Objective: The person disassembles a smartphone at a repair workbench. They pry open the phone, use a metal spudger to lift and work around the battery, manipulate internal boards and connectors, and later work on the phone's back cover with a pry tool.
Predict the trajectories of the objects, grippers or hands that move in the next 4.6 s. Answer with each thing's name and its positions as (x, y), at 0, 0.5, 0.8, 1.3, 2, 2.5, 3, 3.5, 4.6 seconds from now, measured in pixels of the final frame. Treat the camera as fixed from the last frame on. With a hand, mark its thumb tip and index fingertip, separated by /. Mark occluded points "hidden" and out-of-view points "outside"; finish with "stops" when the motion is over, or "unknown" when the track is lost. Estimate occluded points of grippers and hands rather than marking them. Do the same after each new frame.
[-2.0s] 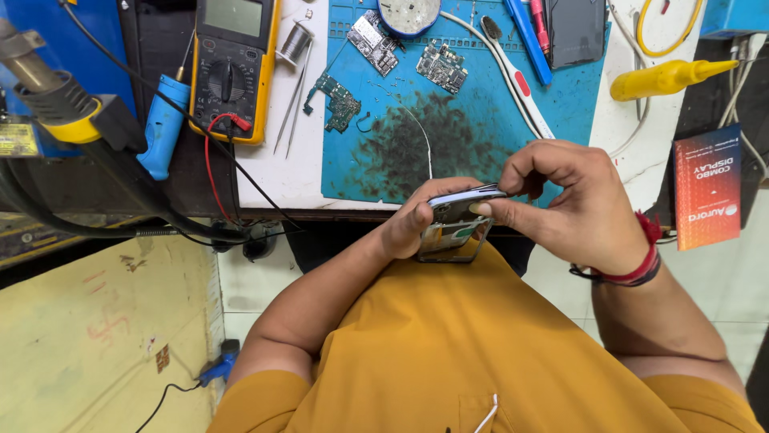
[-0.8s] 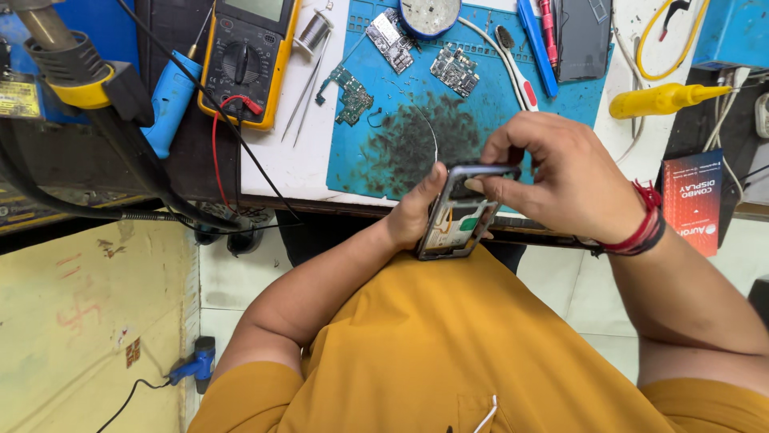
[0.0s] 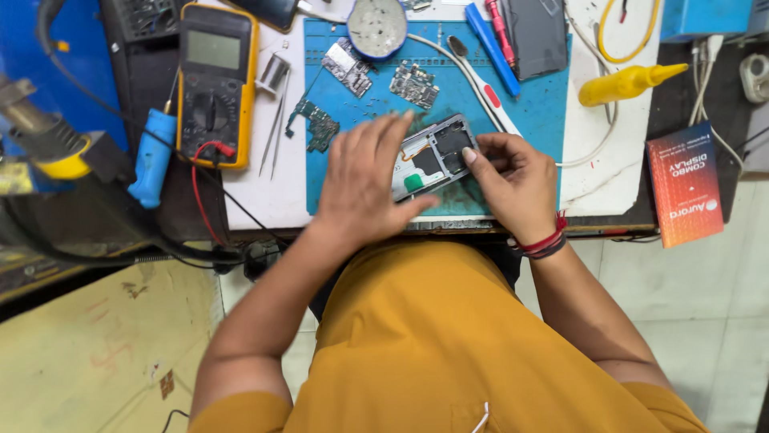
gray phone midframe: (423, 160) (428, 140) (411, 111) stops
black motherboard cover: (451, 144) (456, 152) (455, 147) (455, 146) (476, 147) (565, 51) stops
left hand: (429, 205)/(401, 119) (409, 162)/(403, 139) (416, 163)/(406, 140) (428, 202)/(433, 178) (436, 198)/(435, 184) (439, 201)/(433, 193) (443, 201)/(436, 193) (445, 199)/(437, 193) (421, 205)/(381, 169)
right hand: (471, 155)/(481, 144) (493, 158)/(501, 142) (475, 178)/(470, 166) (480, 181)/(468, 176) (461, 167)/(481, 114) (472, 156)/(477, 141) (466, 167)/(461, 158) (464, 161)/(458, 151) (435, 202)/(438, 194)

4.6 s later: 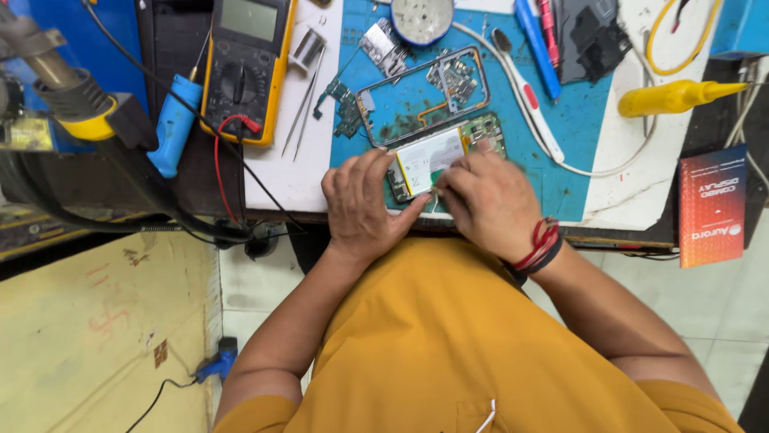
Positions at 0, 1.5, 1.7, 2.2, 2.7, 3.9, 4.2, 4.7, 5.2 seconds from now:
opened smartphone body with battery: (442, 156) (439, 181) (420, 172) (423, 172) (438, 183) (450, 192) (452, 193) stops
workbench tool drawer: hidden hidden hidden (583, 252) (589, 271) (594, 275) stops
dark blue slim hand tool: hidden hidden hidden hidden (567, 279) (580, 286) (551, 279) (549, 288) (568, 289)
green tweezers: hidden hidden hidden hidden (548, 262) (548, 262) (548, 262) (545, 275) (555, 278)
left hand: (426, 196)/(389, 154) (417, 185)/(478, 156) (393, 154)/(443, 128) (386, 148)/(437, 122) (400, 164)/(450, 142) (409, 172)/(464, 153) (411, 172)/(465, 155) (411, 176)/(465, 158) (408, 177)/(466, 162)
right hand: (441, 194)/(445, 186) (459, 205)/(467, 183) (488, 236)/(495, 221) (504, 267)/(514, 251) (519, 295)/(527, 285) (584, 286)/(598, 285) (537, 298)/(551, 285) (526, 272)/(558, 239) (526, 309)/(535, 304)

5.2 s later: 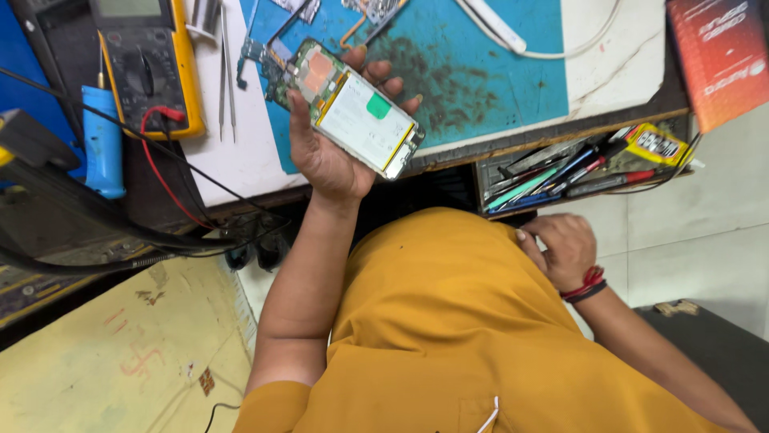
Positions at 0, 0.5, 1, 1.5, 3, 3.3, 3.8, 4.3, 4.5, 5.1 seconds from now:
opened smartphone body with battery: (354, 111) (354, 117) (358, 120) (381, 125) (378, 138) (379, 141) (361, 132) (387, 129) (415, 122) (408, 110)
left hand: (285, 99)/(359, 57) (263, 97)/(372, 60) (279, 94)/(380, 69) (306, 94)/(403, 81) (302, 115)/(402, 93) (309, 121)/(406, 102) (277, 120)/(390, 86) (278, 120)/(374, 68) (308, 123)/(390, 96) (359, 84)/(434, 85)
right hand: (515, 231)/(523, 223) (502, 202)/(515, 192) (490, 198)/(481, 183) (416, 120)/(421, 96) (411, 159)/(419, 111) (424, 144)/(428, 121) (419, 147)/(438, 112) (460, 115)/(449, 123) (491, 75)/(481, 85) (631, 9)/outside

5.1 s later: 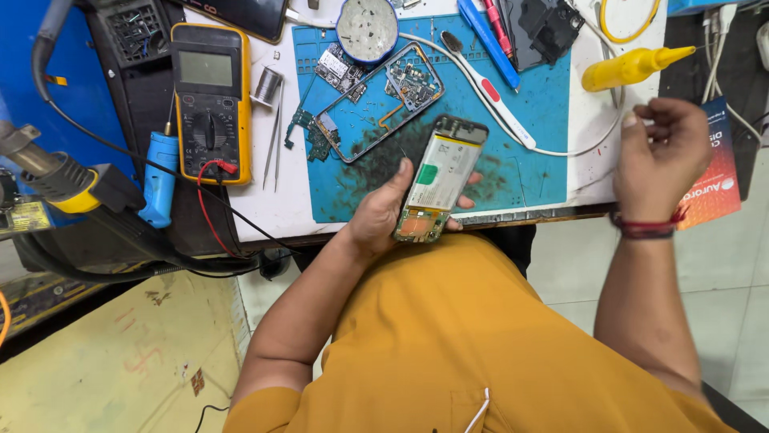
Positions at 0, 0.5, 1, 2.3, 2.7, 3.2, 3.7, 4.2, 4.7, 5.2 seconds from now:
opened smartphone body with battery: (440, 180) (437, 187) (430, 182) (413, 183) (411, 183) (406, 187) (411, 186) (410, 186) (408, 184) (392, 191)
flat metal spudger: (618, 60) (618, 60) (599, 69) (603, 95) (603, 95) (598, 105) (595, 124) (589, 165) (591, 188) (595, 190)
left hand: (404, 158)/(463, 160) (378, 174)/(457, 164) (372, 172)/(451, 154) (343, 176)/(433, 154) (342, 176)/(434, 155) (331, 184)/(426, 156) (335, 181)/(432, 155) (337, 180)/(432, 155) (324, 183)/(431, 154) (322, 165)/(420, 143)
right hand: (633, 119)/(650, 105) (610, 102)/(639, 87) (613, 107)/(640, 91) (635, 135)/(644, 133) (615, 175)/(614, 141) (595, 155)/(596, 122) (565, 165)/(593, 123) (572, 190)/(599, 165) (597, 216)/(594, 205) (573, 189)/(580, 187)

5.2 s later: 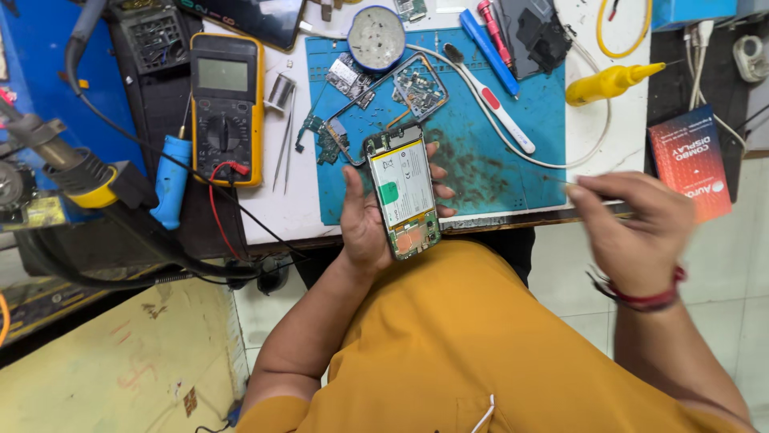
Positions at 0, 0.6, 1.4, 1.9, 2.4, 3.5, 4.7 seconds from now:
opened smartphone body with battery: (402, 192) (397, 183) (409, 195) (410, 202) (412, 207) stops
flat metal spudger: (595, 189) (510, 156) (515, 173) (509, 158) (509, 161) (516, 159) (516, 191)
left hand: (337, 167)/(428, 148) (334, 161)/(425, 134) (351, 191)/(435, 143) (365, 212)/(436, 154) (361, 207)/(438, 162) (353, 190)/(447, 173) (368, 211)/(435, 171)
right hand: (574, 188)/(581, 186) (485, 159)/(491, 151) (477, 163)/(488, 150) (484, 166)/(482, 154) (480, 163)/(480, 154) (474, 167)/(468, 161) (463, 185)/(466, 176)

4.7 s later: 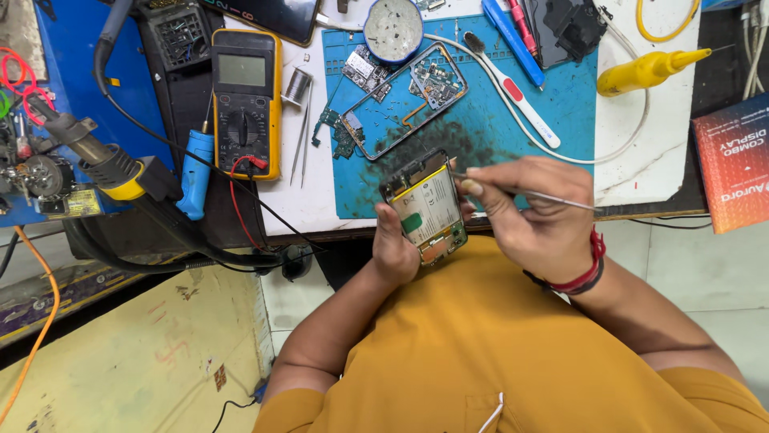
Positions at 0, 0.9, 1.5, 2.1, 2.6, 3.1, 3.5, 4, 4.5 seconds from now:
flat metal spudger: (529, 192) (518, 158) (518, 185) (514, 183) (501, 154) (499, 154) (504, 174) (516, 184) (508, 176)
left hand: (377, 209)/(449, 168) (371, 197)/(453, 172) (370, 213)/(443, 161) (370, 206)/(437, 154) (360, 185)/(443, 159) (361, 174)/(433, 156) (367, 185)/(442, 156) (376, 191)/(453, 171) (378, 176)/(450, 169)
right hand: (474, 185)/(477, 176) (474, 167)/(469, 170) (482, 175)/(479, 174) (478, 179)/(476, 174) (491, 156)/(475, 164) (489, 152)/(471, 158) (481, 172)/(471, 169) (496, 182)/(483, 186) (500, 173)/(482, 181)

